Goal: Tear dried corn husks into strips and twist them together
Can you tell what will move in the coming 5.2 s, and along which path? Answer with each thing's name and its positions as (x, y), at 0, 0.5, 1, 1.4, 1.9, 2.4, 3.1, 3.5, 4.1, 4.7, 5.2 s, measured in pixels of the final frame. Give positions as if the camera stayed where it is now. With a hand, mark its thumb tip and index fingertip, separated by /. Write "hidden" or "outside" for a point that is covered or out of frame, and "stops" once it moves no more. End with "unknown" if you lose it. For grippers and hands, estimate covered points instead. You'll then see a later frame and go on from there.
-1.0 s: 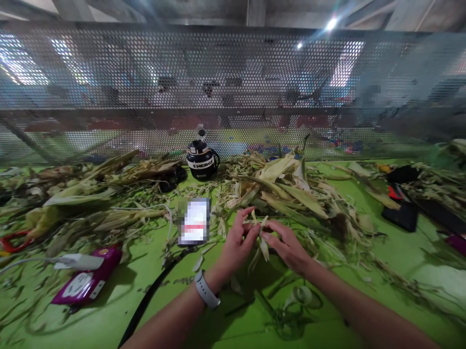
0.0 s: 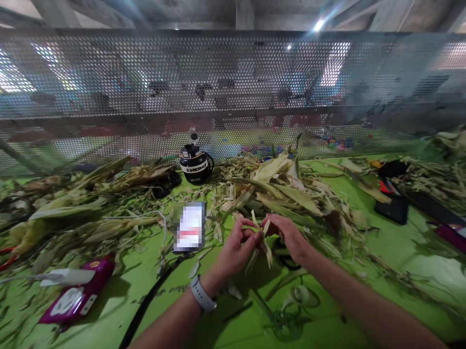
thin twisted corn husk strip: (260, 232) (262, 231) (263, 242) (258, 239) (258, 239) (260, 242) (257, 236) (258, 234) (259, 228) stops
left hand: (263, 233)/(255, 229) (264, 238)/(264, 235) (267, 241)/(258, 257) (261, 231)/(255, 243) (262, 233)/(264, 232) (259, 240)/(255, 255) (259, 233)/(258, 241) (258, 236)/(255, 248) (261, 237)/(263, 243) (257, 236)/(260, 234) (261, 240)/(263, 233)
right hand: (268, 216)/(262, 228) (260, 225)/(264, 228) (260, 226)/(264, 230) (262, 218)/(265, 236) (260, 223)/(266, 235) (259, 225)/(266, 238) (258, 228)/(268, 240) (261, 223)/(271, 239) (266, 220)/(269, 231) (260, 235)/(257, 226) (263, 226)/(263, 230)

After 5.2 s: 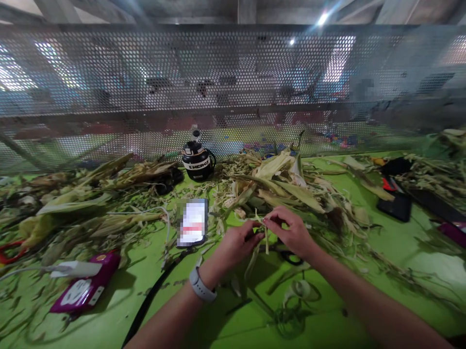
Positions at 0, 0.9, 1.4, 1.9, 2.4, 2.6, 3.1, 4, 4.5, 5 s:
thin twisted corn husk strip: (261, 225) (257, 220) (255, 219) (254, 223) (242, 218) (246, 219) (261, 227) (246, 250) (260, 212) (210, 179)
left hand: (263, 236)/(264, 229) (250, 214)/(255, 235) (237, 208)/(248, 223) (237, 209)/(245, 221) (239, 210)/(244, 222) (239, 210)/(244, 222) (263, 233)/(258, 240) (235, 261)/(239, 254) (265, 195)/(269, 196) (195, 153)/(209, 158)
right hand: (265, 222)/(265, 226) (262, 226)/(268, 230) (268, 225)/(273, 228) (271, 210)/(269, 224) (255, 262)/(250, 260) (255, 277)/(243, 271) (266, 226)/(265, 230) (308, 186)/(309, 191) (259, 225)/(263, 227) (263, 211)/(268, 217)

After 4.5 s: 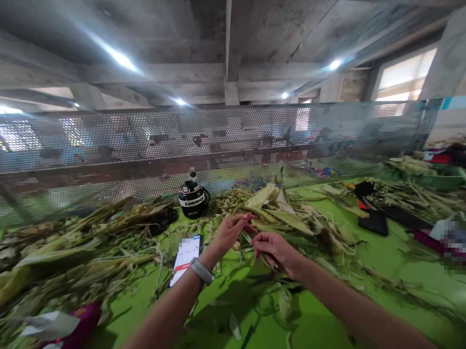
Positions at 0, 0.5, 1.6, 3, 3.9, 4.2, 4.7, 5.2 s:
thin twisted corn husk strip: (252, 234) (206, 208) hidden hidden hidden hidden hidden hidden
broad corn husk leaf: hidden hidden hidden (271, 216) (254, 208) (256, 207) (270, 209) (292, 219)
left hand: (254, 216)/(259, 219) (195, 186)/(205, 190) (261, 268)/(256, 271) (263, 284)/(263, 284) (243, 234)/(242, 217) (249, 220)/(238, 196) (255, 218)/(259, 214) (233, 218)/(237, 200)
right hand: (251, 244)/(256, 249) (254, 232)/(259, 238) (301, 260)/(300, 261) (269, 208)/(269, 208) (266, 203)/(262, 205) (268, 202)/(262, 202) (288, 204)/(280, 203) (297, 207)/(298, 208)

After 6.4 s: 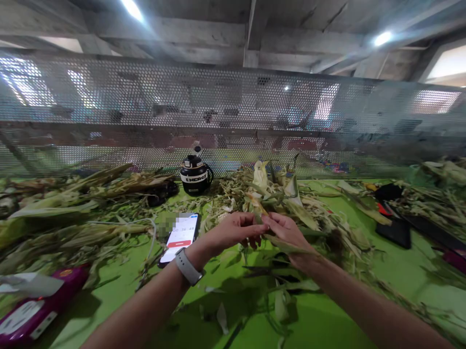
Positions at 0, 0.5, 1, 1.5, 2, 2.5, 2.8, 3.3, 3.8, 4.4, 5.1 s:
black scissors: (275, 269) (275, 269) (281, 261) (277, 265) (277, 235) (280, 199) (279, 194) (283, 202) (272, 209) (265, 223) (268, 223)
broad corn husk leaf: (262, 215) (261, 223) (249, 207) (248, 208) (245, 201) (243, 203) (247, 205) (249, 197) (241, 201) (239, 198) (249, 200)
left hand: (268, 229)/(260, 235) (258, 221)/(253, 219) (249, 214)/(250, 212) (251, 207)/(248, 212) (249, 206)/(244, 209) (251, 207)/(249, 205) (254, 214)/(255, 212) (247, 202)/(244, 203) (231, 195)/(229, 198) (231, 196)/(229, 197) (246, 201)/(242, 206)
right hand: (260, 216)/(261, 226) (258, 218)/(263, 232) (289, 270)/(282, 258) (286, 277)/(278, 268) (296, 226)/(290, 223) (283, 208)/(287, 194) (279, 209)/(287, 194) (281, 211)/(278, 203) (275, 221)/(271, 211) (260, 235)/(266, 229) (257, 229)/(267, 229)

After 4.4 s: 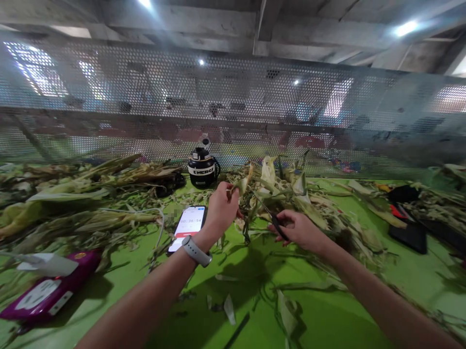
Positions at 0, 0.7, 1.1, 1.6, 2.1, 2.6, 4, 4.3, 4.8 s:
black scissors: (274, 219) (278, 220) (279, 218) (281, 214) (283, 210) (291, 206) (297, 249) (300, 257) (300, 257)
broad corn husk leaf: (248, 193) (258, 195) (260, 195) (261, 199) (266, 204) (269, 207) (273, 217) (273, 224) (277, 234)
left hand: (240, 190)/(238, 191) (257, 196)/(252, 201) (258, 195)/(251, 201) (255, 197)/(250, 206) (265, 200)/(260, 197) (268, 210)/(263, 197) (267, 214)/(264, 215) (274, 221)/(264, 226) (279, 233)/(270, 235)
right hand: (269, 231)/(274, 226) (267, 224)/(276, 225) (269, 225)/(281, 227) (273, 221)/(285, 223) (268, 227)/(275, 217) (275, 222)/(287, 207) (305, 254)/(301, 248) (298, 243)/(293, 241) (276, 222)/(283, 233)

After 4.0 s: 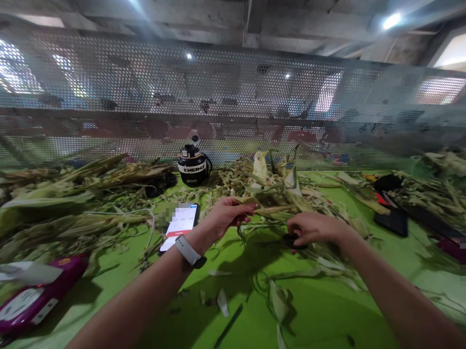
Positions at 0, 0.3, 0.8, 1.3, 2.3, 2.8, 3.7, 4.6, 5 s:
broad corn husk leaf: (264, 210) (263, 217) (267, 226) (269, 228) (267, 226) (264, 223) (273, 218) (270, 215) (273, 219)
left hand: (258, 208)/(255, 209) (264, 214)/(255, 220) (270, 226)/(261, 228) (272, 224)/(262, 229) (267, 227)/(264, 237) (258, 223)/(258, 236) (274, 222)/(272, 236) (266, 228)/(270, 230) (269, 245)/(273, 235)
right hand: (296, 244)/(292, 239) (289, 234)/(285, 233) (266, 215)/(274, 225) (267, 225)/(275, 230) (268, 228)/(278, 232) (269, 226)/(280, 230) (296, 194)/(303, 201) (272, 202)/(282, 212) (277, 195)/(283, 211)

